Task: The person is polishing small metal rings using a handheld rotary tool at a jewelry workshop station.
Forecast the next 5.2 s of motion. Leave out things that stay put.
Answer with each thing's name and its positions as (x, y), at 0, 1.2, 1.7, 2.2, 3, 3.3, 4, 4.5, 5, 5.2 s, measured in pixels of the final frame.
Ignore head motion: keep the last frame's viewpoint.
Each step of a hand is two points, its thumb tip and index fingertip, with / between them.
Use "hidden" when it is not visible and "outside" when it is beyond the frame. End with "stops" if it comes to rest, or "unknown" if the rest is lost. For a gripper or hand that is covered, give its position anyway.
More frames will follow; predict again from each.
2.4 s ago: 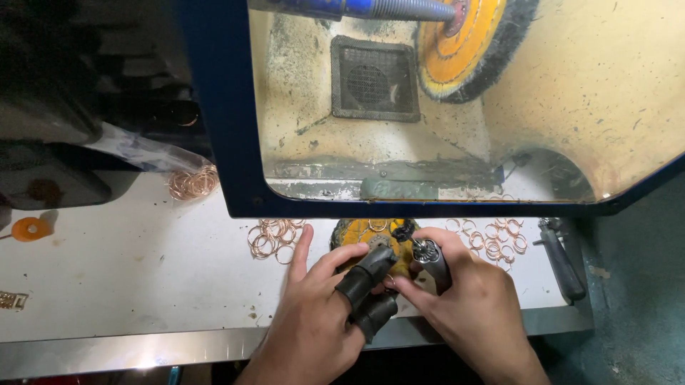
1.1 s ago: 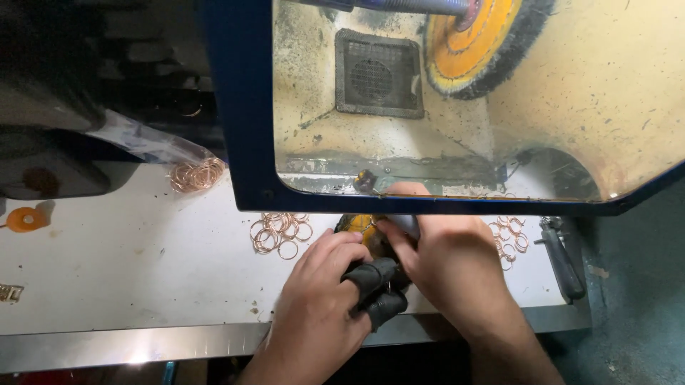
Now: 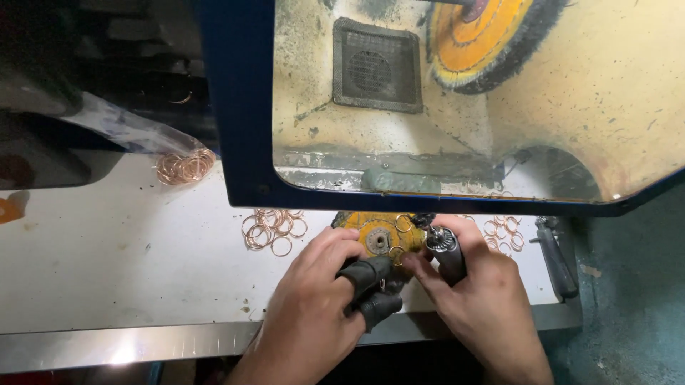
handheld rotary tool: (445, 249) (428, 273) (435, 262) (429, 260) (433, 266) (430, 276) (423, 294) (436, 291) (429, 296) (424, 297)
small copper ring: (396, 256) (386, 284) (389, 284) (388, 283) (388, 281) (387, 280) (386, 285) (392, 283) (387, 285) (382, 289)
left hand: (379, 293)/(363, 276) (372, 291)/(363, 280) (389, 292)/(370, 270) (392, 294)/(370, 264) (383, 293)/(364, 275) (360, 290)/(363, 271) (363, 297)/(365, 275) (364, 301)/(366, 287) stops
right hand: (409, 262)/(430, 224) (396, 275)/(420, 243) (397, 277)/(429, 237) (391, 271)/(424, 231) (404, 284)/(418, 240) (408, 286)/(409, 253) (389, 297)/(416, 261) (402, 296)/(427, 262) (400, 302)/(424, 263) (398, 307)/(417, 264)

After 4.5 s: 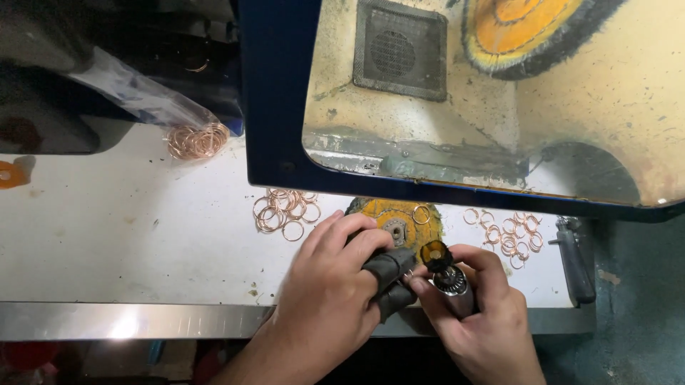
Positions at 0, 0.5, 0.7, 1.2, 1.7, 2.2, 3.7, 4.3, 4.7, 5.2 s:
handheld rotary tool: (454, 288) (446, 292) (441, 293) (448, 292) (446, 291) (433, 291) (464, 257) (484, 253) (466, 225) (475, 236)
left hand: (379, 293)/(383, 279) (378, 296)/(382, 280) (376, 296)/(383, 277) (376, 290)/(374, 286) (382, 291)/(374, 287) (375, 295)/(370, 294) (385, 292)/(383, 286) (378, 301)/(376, 298) (390, 291)/(392, 276) (394, 289)/(396, 263)
right hand: (418, 290)/(446, 258) (415, 297)/(443, 258) (412, 301)/(435, 259) (415, 299)/(446, 258) (412, 299)/(445, 256) (411, 302)/(421, 259) (413, 285)/(462, 226) (476, 268)/(494, 225) (453, 234)/(480, 213) (446, 248)/(475, 220)

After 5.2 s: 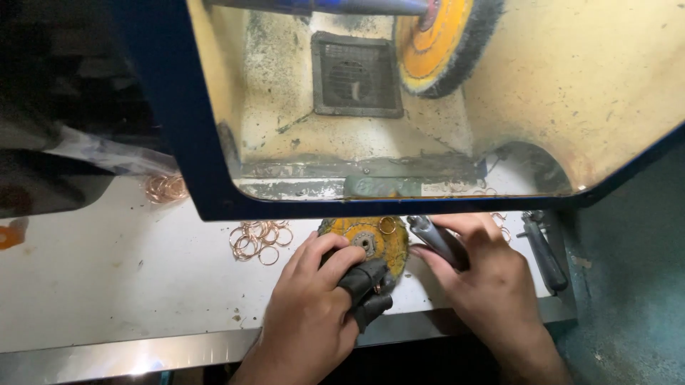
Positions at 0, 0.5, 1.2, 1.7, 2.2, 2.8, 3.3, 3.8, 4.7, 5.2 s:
handheld rotary tool: (439, 241) (436, 286) (426, 286) stops
left hand: (366, 300)/(366, 275) (364, 303)/(358, 294) (358, 303)/(367, 288) (353, 305)/(360, 297) (359, 300)/(368, 288) (356, 307)/(363, 295) (353, 310)/(359, 298) (353, 312)/(360, 298) (352, 310)/(358, 301) (352, 311)/(365, 295)
right hand: (414, 255)/(438, 225) (421, 295)/(434, 266) (409, 296)/(418, 269) stops

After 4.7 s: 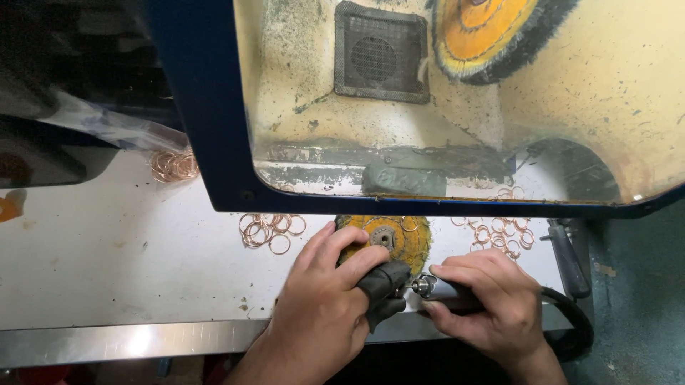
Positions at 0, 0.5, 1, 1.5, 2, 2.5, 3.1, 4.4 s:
left hand: (363, 309)/(370, 299) (363, 309)/(377, 294) (359, 309)/(374, 296) (360, 307)/(381, 290) stops

